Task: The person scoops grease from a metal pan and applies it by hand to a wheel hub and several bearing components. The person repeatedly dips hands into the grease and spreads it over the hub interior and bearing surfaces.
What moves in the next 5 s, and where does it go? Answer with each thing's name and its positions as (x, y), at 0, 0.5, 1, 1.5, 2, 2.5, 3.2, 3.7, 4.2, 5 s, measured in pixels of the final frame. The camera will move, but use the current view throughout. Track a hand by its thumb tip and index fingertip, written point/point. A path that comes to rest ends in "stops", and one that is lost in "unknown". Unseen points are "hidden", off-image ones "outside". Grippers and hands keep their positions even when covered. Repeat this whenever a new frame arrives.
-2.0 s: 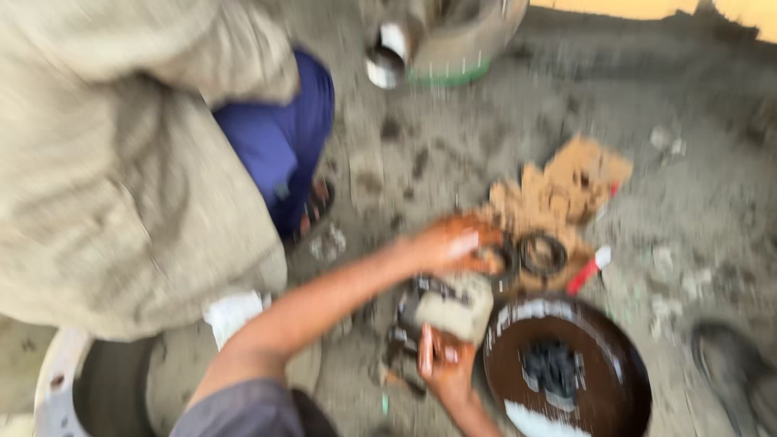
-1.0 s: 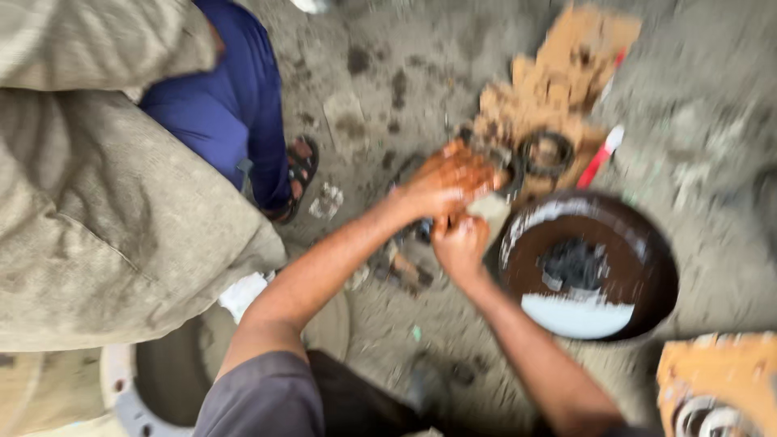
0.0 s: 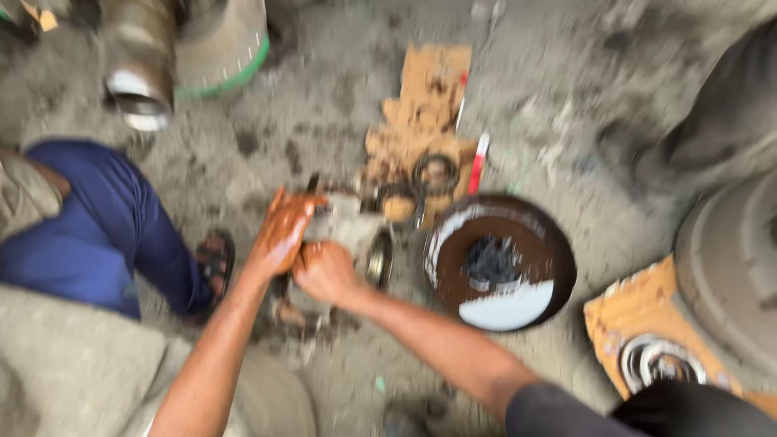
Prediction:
metal wheel hub with studs: (334, 251) (334, 266) (323, 267) (331, 268) (327, 263) (332, 263) (332, 263) (326, 256) (334, 262) (329, 268)
dark greasy rag: (492, 262) (492, 262) (492, 262) (473, 283) (487, 261) (485, 273) (474, 276) (474, 264) (488, 264) (473, 261)
left hand: (314, 220)/(320, 203) (328, 231)/(321, 207) (318, 225)/(310, 206) (324, 227)/(315, 213) (315, 226)/(309, 213) (318, 223)/(312, 211) (318, 224)/(313, 213) (310, 221)/(304, 211) (316, 223)/(310, 210) (315, 225)/(309, 212)
right hand: (300, 263)/(307, 266) (506, 105)/(512, 72) (443, 220)/(435, 210) (469, 267)/(484, 249) (472, 304)/(477, 260) (499, 261)/(496, 261) (479, 263)/(480, 255) (467, 252)/(469, 247) (480, 250)/(498, 252) (461, 265)/(480, 246)

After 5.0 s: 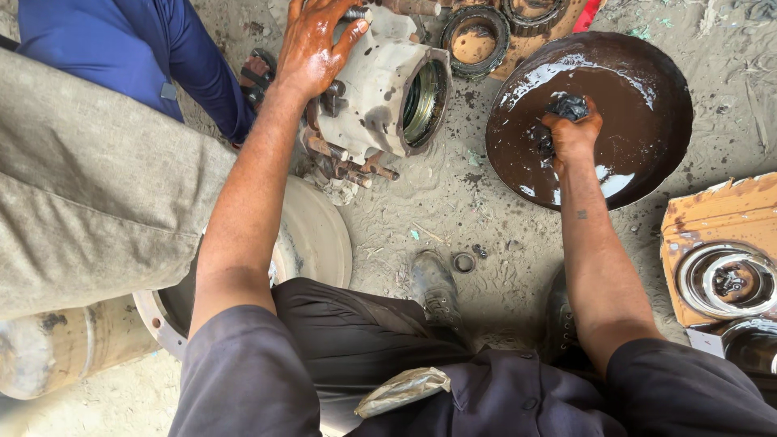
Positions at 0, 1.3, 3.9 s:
metal wheel hub with studs: (376, 95) (373, 95) (365, 107)
dark greasy rag: (563, 117) (461, 72) (424, 145)
left hand: (364, 29)/(357, 7) (362, 30)/(355, 8) (372, 44)/(357, 32)
right hand: (543, 120)/(578, 97) (463, 67)/(476, 47) (433, 145)/(423, 116)

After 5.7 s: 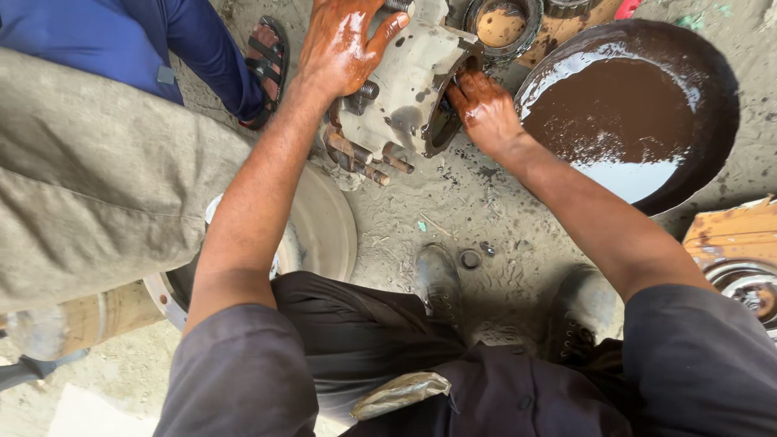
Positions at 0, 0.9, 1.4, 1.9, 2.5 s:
metal wheel hub with studs: (403, 83) (435, 61) hidden hidden (409, 55)
dark greasy rag: (447, 102) (489, 100) (566, 132) (567, 135) (594, 117)
left hand: (394, 26)/(381, 5) (437, 4)/outside unknown
right hand: (471, 105)/(454, 94) (510, 90)/(498, 90) (568, 132)/(578, 107) (547, 152)/(563, 114) (557, 144)/(577, 98)

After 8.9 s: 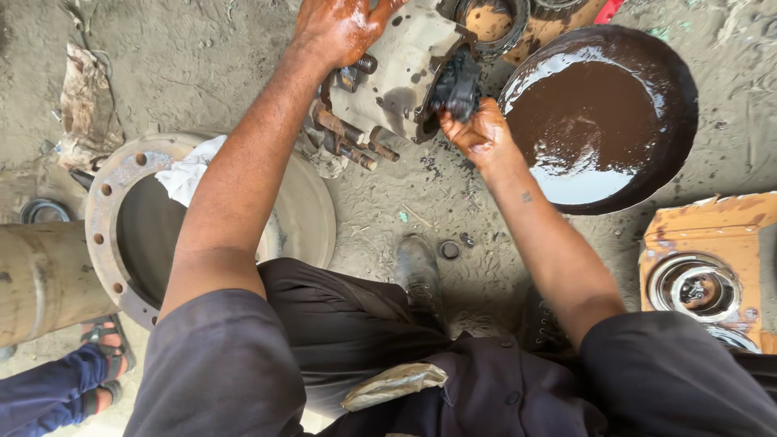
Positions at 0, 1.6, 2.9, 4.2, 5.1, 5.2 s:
metal wheel hub with studs: (393, 70) (397, 80) (397, 147) (284, 90) (312, 48) (312, 48)
dark greasy rag: (456, 85) (439, 127) (508, 67) (437, 24) (645, 101) (608, 136)
left hand: (400, 3)/(387, 0) (394, 16)/(376, 8) (430, 101)/(422, 92) outside unknown
right hand: (458, 98)/(449, 93) (440, 117)/(432, 106) (513, 40)/(470, 20) (462, 17)/(450, 22) (643, 84)/(643, 76) (609, 123)/(615, 110)

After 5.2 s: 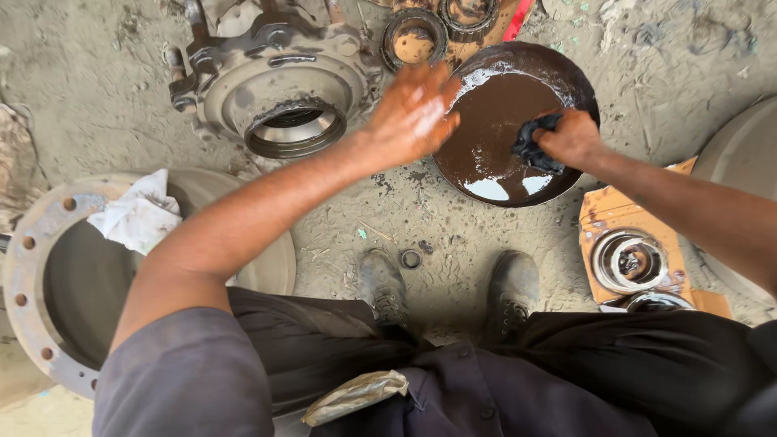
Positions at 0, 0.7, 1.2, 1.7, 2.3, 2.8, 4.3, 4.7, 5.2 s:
dark greasy rag: (537, 143) (512, 135) (504, 167) (509, 155) (499, 156) (504, 109) (526, 123) (517, 119) (504, 133)
tapered roller bearing: (467, 11) (467, 11) outside outside (460, 102) (469, 117) (504, 122) (509, 112) (505, 120)
left hand: (453, 111)/(449, 76) (475, 26)/outside (481, 36)/(466, 19) (491, 1)/outside (443, 59)/(470, 79) (449, 81)/(478, 92) (499, 79)/(515, 77) (506, 90)/(513, 80) (462, 78)/(495, 83)
right hand: (536, 132)/(538, 121) (502, 170)/(487, 142) (489, 175)/(493, 179) (491, 167)/(486, 145) (507, 183)/(496, 145) (502, 120)/(508, 101) (513, 155)/(522, 108) (485, 146)/(497, 106) (506, 125)/(508, 114)

